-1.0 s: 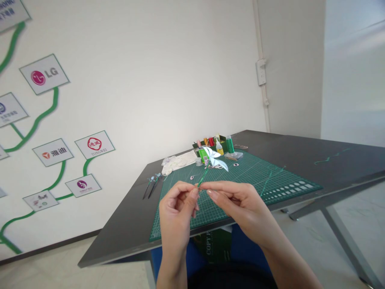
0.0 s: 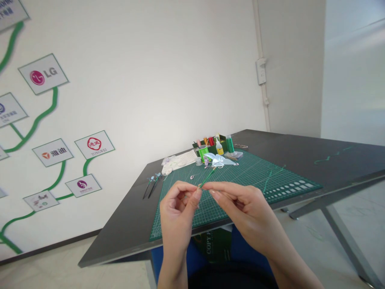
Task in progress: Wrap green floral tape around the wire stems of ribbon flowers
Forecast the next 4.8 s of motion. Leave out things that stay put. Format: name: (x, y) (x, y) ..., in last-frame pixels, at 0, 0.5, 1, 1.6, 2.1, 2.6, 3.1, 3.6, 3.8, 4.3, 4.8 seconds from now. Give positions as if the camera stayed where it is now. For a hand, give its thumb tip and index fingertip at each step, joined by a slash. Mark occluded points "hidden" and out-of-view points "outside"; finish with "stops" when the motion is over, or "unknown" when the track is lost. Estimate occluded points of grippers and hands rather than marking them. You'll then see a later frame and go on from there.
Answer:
light blue ribbon flower with green stem: (216, 165) (215, 164) (213, 164) (196, 160) (191, 161) (204, 164) (210, 161) (213, 161) (212, 160) (215, 161) (219, 165)
long thin strand of green floral tape: (268, 179) (267, 179) (268, 179) (266, 175) (264, 175) (257, 181) stops
left hand: (201, 188)/(198, 193) (198, 188)/(195, 189) (198, 187)/(200, 185) (184, 179)/(188, 179) (179, 180)/(184, 179) (189, 183)/(194, 185) (192, 185)/(197, 184) (194, 185)/(199, 186) (196, 185)/(200, 186) (197, 185)/(201, 186) (199, 186)/(201, 186)
right hand: (212, 191)/(197, 191) (209, 190)/(196, 191) (209, 192)/(196, 192) (227, 195)/(222, 202) (271, 164)/(268, 166) (194, 190)/(192, 180) (203, 193)/(194, 190) (204, 193)/(195, 191) (206, 194)/(195, 192) (207, 195)/(196, 192) (211, 196)/(198, 193)

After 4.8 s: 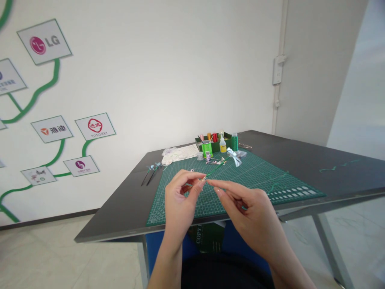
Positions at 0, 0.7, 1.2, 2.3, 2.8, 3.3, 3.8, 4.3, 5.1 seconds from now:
light blue ribbon flower with green stem: (230, 160) (234, 163) (236, 176) (219, 162) (168, 150) (176, 145) (199, 151) (206, 152) (216, 153)
long thin strand of green floral tape: (273, 181) (273, 182) (267, 200) (247, 206) (245, 180) (259, 183) (290, 172) (283, 173) (288, 173)
left hand: (204, 179)/(207, 179) (205, 180)/(210, 181) (202, 184)/(211, 189) (192, 180)/(191, 177) (179, 177)/(174, 171) (184, 175)/(181, 170) (196, 178)/(191, 174) (198, 178)/(195, 175) (199, 177)/(201, 181)
right hand: (217, 190)/(203, 186) (218, 190)/(205, 189) (232, 177)/(218, 181) (208, 180)/(204, 182) (240, 163)/(239, 164) (279, 131)/(280, 134) (204, 182)/(196, 170) (195, 178)/(190, 173) (206, 179)/(198, 180)

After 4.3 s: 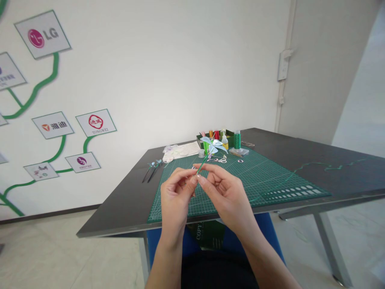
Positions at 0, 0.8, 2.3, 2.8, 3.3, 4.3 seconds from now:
light blue ribbon flower with green stem: (211, 149) (220, 151) (220, 153) (222, 154) (221, 153) (229, 157)
left hand: (201, 176)/(199, 173) (202, 175)/(204, 179) (208, 176)/(205, 185) (213, 179)/(206, 182) (213, 180)/(203, 181) (206, 179)/(207, 182)
right hand: (199, 176)/(193, 170) (210, 177)/(201, 178) (213, 180)/(204, 180) (212, 180)/(203, 181) (212, 180)/(202, 181) (220, 183)/(206, 186)

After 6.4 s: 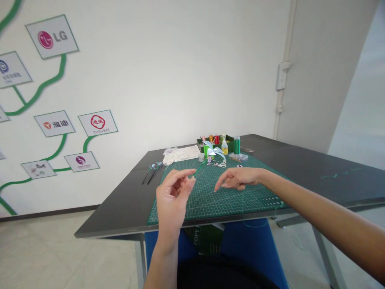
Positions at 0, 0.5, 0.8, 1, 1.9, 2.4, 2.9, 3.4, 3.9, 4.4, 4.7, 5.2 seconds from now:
light blue ribbon flower with green stem: (211, 155) (175, 144) (174, 143) (183, 145) (212, 154) (220, 157) (226, 160) (220, 160) (219, 156) (228, 159) (226, 159) (224, 157)
long thin strand of green floral tape: (247, 220) (284, 175) (260, 167) (263, 181) (281, 179) (284, 179) stops
left hand: (195, 178)/(193, 173) (182, 171)/(178, 169) (184, 171)/(179, 169) (187, 171)/(182, 168) (204, 176)/(201, 174) (205, 176)/(199, 176) (209, 181)/(201, 178) (212, 183)/(206, 185) (207, 182)/(207, 184) (206, 182)/(207, 186) (207, 181)/(207, 185) (205, 180)/(206, 183)
right hand: (221, 189)/(215, 193) (258, 151)/(261, 161) unknown

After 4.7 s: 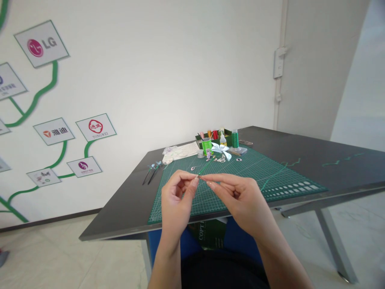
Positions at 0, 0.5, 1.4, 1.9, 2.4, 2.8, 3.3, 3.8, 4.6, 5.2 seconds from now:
light blue ribbon flower with green stem: (218, 153) (215, 152) (218, 153) (214, 150) (215, 150) (220, 152) (226, 158) (226, 159) (226, 157) (231, 160)
left hand: (200, 177)/(200, 182) (197, 176)/(199, 180) (200, 178)/(198, 179) (199, 177)/(198, 176) (197, 177)/(198, 178) (197, 177)/(200, 178) (200, 179)/(202, 178) (200, 180)/(207, 178) (200, 179)/(209, 175) (202, 180)/(206, 181)

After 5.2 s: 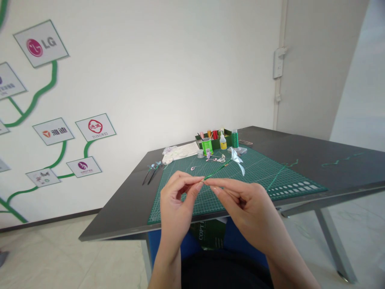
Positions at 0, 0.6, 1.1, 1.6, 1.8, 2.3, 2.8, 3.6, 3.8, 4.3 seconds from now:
light blue ribbon flower with green stem: (232, 161) (231, 160) (228, 160) (231, 162) (230, 161) (219, 155) (221, 156) (228, 157) (231, 158) (233, 159)
left hand: (202, 181)/(207, 182) (200, 181)/(204, 186) (202, 180)/(208, 182) (202, 181)/(204, 185) (203, 182)/(202, 186) (204, 179)/(199, 187) (208, 182)/(201, 185) stops

